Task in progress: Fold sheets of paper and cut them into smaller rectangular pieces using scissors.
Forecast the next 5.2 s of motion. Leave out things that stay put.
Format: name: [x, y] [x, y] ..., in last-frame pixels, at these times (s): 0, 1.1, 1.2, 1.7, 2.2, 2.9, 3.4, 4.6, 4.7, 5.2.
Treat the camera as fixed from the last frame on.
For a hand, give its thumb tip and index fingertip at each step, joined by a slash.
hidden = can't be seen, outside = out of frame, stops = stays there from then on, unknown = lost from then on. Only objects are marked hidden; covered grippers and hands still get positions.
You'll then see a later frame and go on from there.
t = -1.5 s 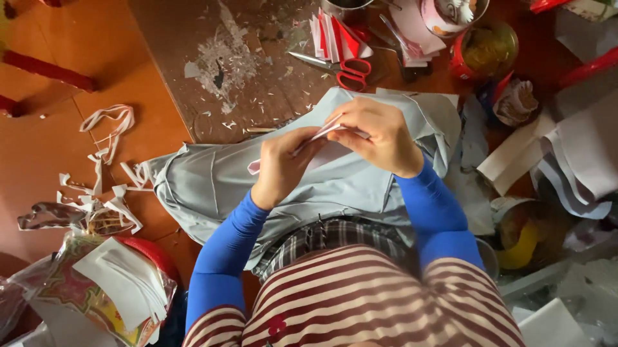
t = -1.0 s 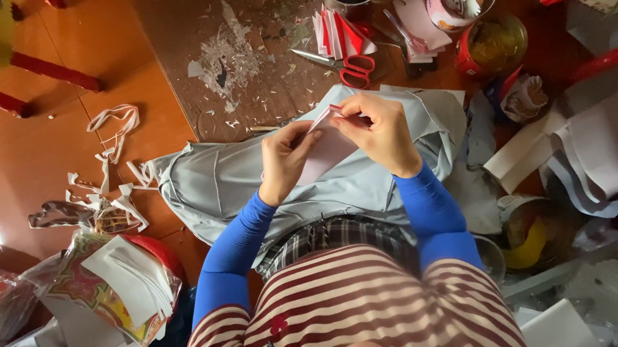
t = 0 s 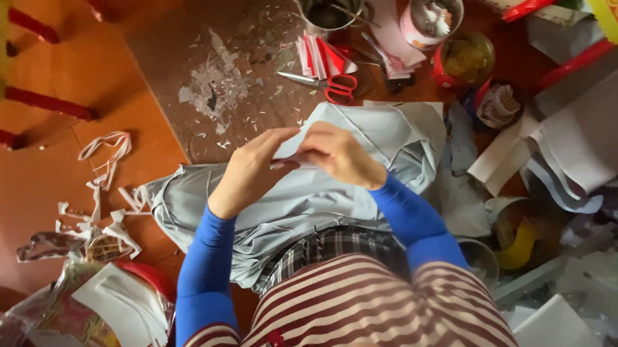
red-handled scissors: [323, 84] [323, 84] [323, 84] [323, 84] [323, 84] [323, 84] [323, 84] [323, 84] [323, 84] [349, 89]
folded pale pink and red paper sheets: [293, 154] [275, 169] [273, 164] [291, 147] [296, 148] [285, 133] [254, 119] stops
left hand: [296, 161]/[294, 126] [237, 164]/[244, 153] [235, 162]/[241, 152] [245, 155]/[247, 145] [251, 153]/[253, 147] [240, 142]/[247, 142] [211, 131]/[218, 132] [222, 127]/[217, 120] [239, 129]/[241, 125] [245, 128]/[247, 123]
right hand: [303, 156]/[301, 150] [340, 177]/[345, 165] [338, 170]/[345, 159] [355, 119]/[358, 121] [372, 99]/[370, 113] [352, 101]/[355, 107] [308, 84]/[313, 89] [281, 99]/[269, 107] [281, 96]/[272, 102] [364, 81]/[365, 81]

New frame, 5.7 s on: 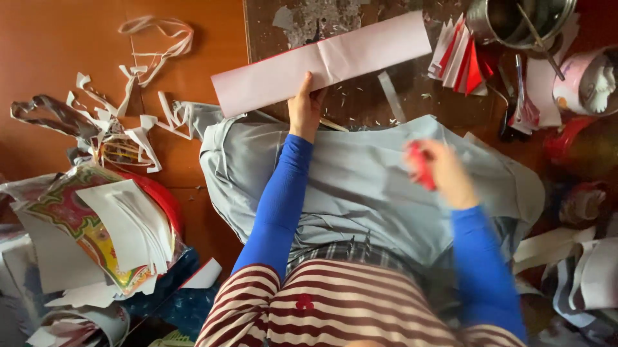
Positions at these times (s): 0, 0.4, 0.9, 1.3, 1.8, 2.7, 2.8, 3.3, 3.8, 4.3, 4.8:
red-handled scissors: [410, 140] [336, 122] [324, 110] [320, 112] [321, 113] [308, 88] [305, 88] [377, 119] [410, 151] [401, 164] [401, 164]
folded pale pink and red paper sheets: [322, 64] [315, 69] [309, 71] [305, 71] [305, 70] [291, 65] [288, 66] [273, 61] [376, 74] [423, 124] [438, 136]
left hand: [307, 76]/[309, 71] [305, 77]/[306, 74] [300, 78]/[301, 76] [297, 79]/[300, 78] [297, 80]/[299, 79] [284, 79]/[286, 78] [282, 79]/[284, 77] [313, 74]/[311, 69] [368, 133]/[374, 122] [397, 151]/[400, 143] [407, 138]/[408, 136]
right hand: [417, 153]/[406, 148] [340, 129]/[330, 135] [324, 116]/[323, 125] [315, 119]/[318, 125] [314, 119]/[318, 124] [302, 101]/[304, 96] [304, 100]/[307, 97] [366, 127]/[384, 112] [413, 153]/[413, 148] [441, 148]/[435, 152] [457, 159]/[445, 169]

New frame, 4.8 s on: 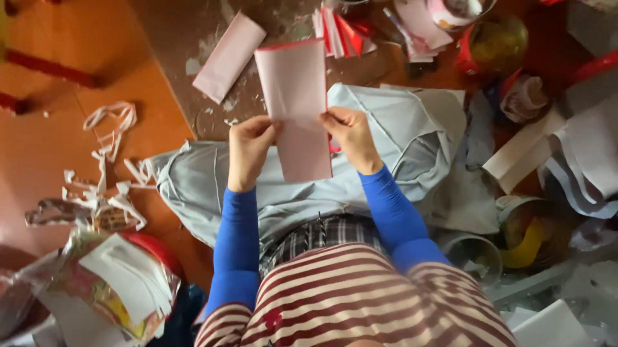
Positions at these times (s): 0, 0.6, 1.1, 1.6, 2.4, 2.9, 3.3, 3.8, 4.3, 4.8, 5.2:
folded pale pink and red paper sheets: [297, 109] [305, 131] [309, 154] [321, 119] [310, 105] [306, 103] [303, 109] [296, 134] [298, 141] [307, 157] [307, 158]
left hand: [277, 123]/[282, 121] [281, 136]/[285, 124] [277, 141]/[281, 143] [295, 135]/[296, 140] [291, 132]/[289, 138] [291, 130]/[286, 136] [288, 129]/[276, 117] [284, 117]/[284, 115] [281, 132]/[286, 131] [298, 147]/[293, 148] [295, 146]/[294, 147]
right hand: [318, 118]/[321, 131] [323, 126]/[320, 125] [333, 131]/[328, 134] [353, 105]/[343, 110] [314, 120]/[315, 120] [314, 118]/[314, 115] [321, 117]/[317, 115] [315, 135]/[317, 135] [312, 143]/[321, 144] [300, 141]/[305, 138] [303, 135]/[307, 138]

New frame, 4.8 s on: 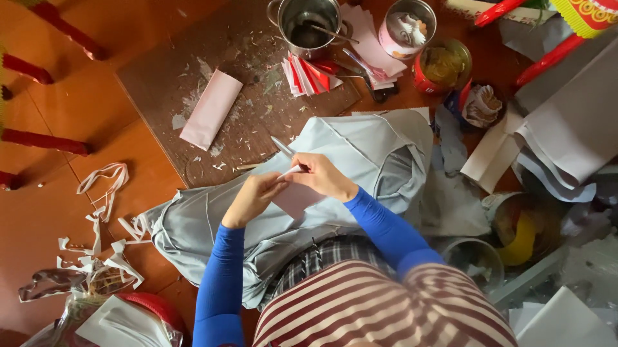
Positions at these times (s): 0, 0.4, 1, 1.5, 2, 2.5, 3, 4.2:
folded pale pink and red paper sheets: [296, 193] [296, 194] [296, 194] [295, 188] [296, 185] [296, 182] [283, 146] [291, 108]
left hand: [287, 185]/[283, 186] [283, 185]/[283, 185] [283, 186]/[284, 184] [281, 183]/[280, 183] [276, 180]/[276, 184] [274, 178]/[275, 180] [247, 139]/[266, 134] [273, 154]/[280, 148]
right hand: [287, 179]/[292, 176] [289, 173]/[294, 176] [289, 173]/[290, 173] [290, 176]/[295, 176] [292, 173]/[296, 173] [294, 172]/[297, 172] [312, 155]/[303, 147] [289, 121]/[289, 122]

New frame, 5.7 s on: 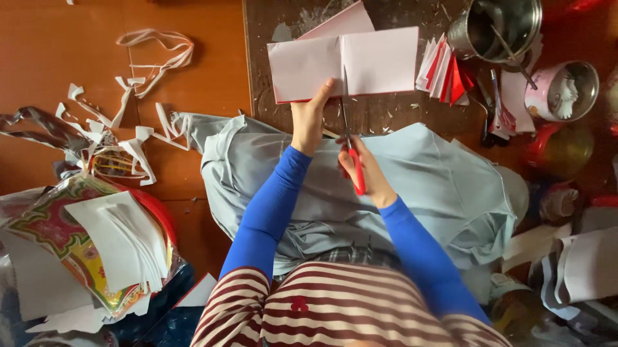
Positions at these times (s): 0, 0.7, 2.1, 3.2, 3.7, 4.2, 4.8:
red-handled scissors: [349, 141] [352, 127] [410, 181] [398, 195] stops
folded pale pink and red paper sheets: [338, 65] [343, 74] [372, 97] [436, 211] [437, 207] [473, 207] [472, 205]
left hand: [328, 81]/[326, 77] [338, 89]/[335, 86] [373, 119]/[373, 112] [426, 198]/[445, 190] [423, 192]/[431, 187] [473, 206]/[481, 203] [469, 194]/[480, 191]
right hand: [340, 154]/[338, 145] [335, 134]/[339, 140] [389, 185]/[396, 177] [462, 198]/[471, 191] [464, 201]/[474, 203] [479, 198]/[481, 193] [483, 203]/[485, 198]

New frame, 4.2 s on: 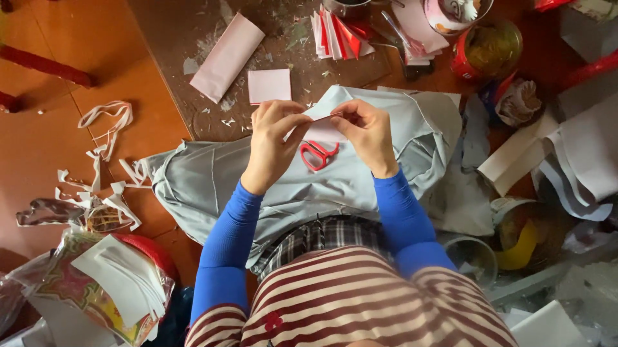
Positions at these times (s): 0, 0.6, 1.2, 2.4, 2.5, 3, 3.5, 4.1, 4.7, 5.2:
folded pale pink and red paper sheets: [322, 129] [317, 127] [302, 116] [281, 121] [283, 121] [296, 147] [303, 150] [312, 143] [299, 128] [309, 129]
left hand: [308, 126]/[309, 120] [298, 118]/[303, 111] [273, 97]/[277, 94] [277, 138]/[281, 135] [276, 139]/[278, 133] [264, 149]/[271, 137] [269, 152]/[282, 138] [299, 149]/[304, 142] [288, 134]/[294, 128] [296, 123]/[292, 111]
right hand: [334, 121]/[334, 116] [333, 122]/[335, 117] [333, 130]/[333, 122] [303, 122]/[305, 124] [304, 123]/[307, 127] [310, 122]/[307, 117] [329, 123]/[317, 123] [325, 125]/[312, 118] [321, 115]/[322, 108] [319, 120]/[321, 116]

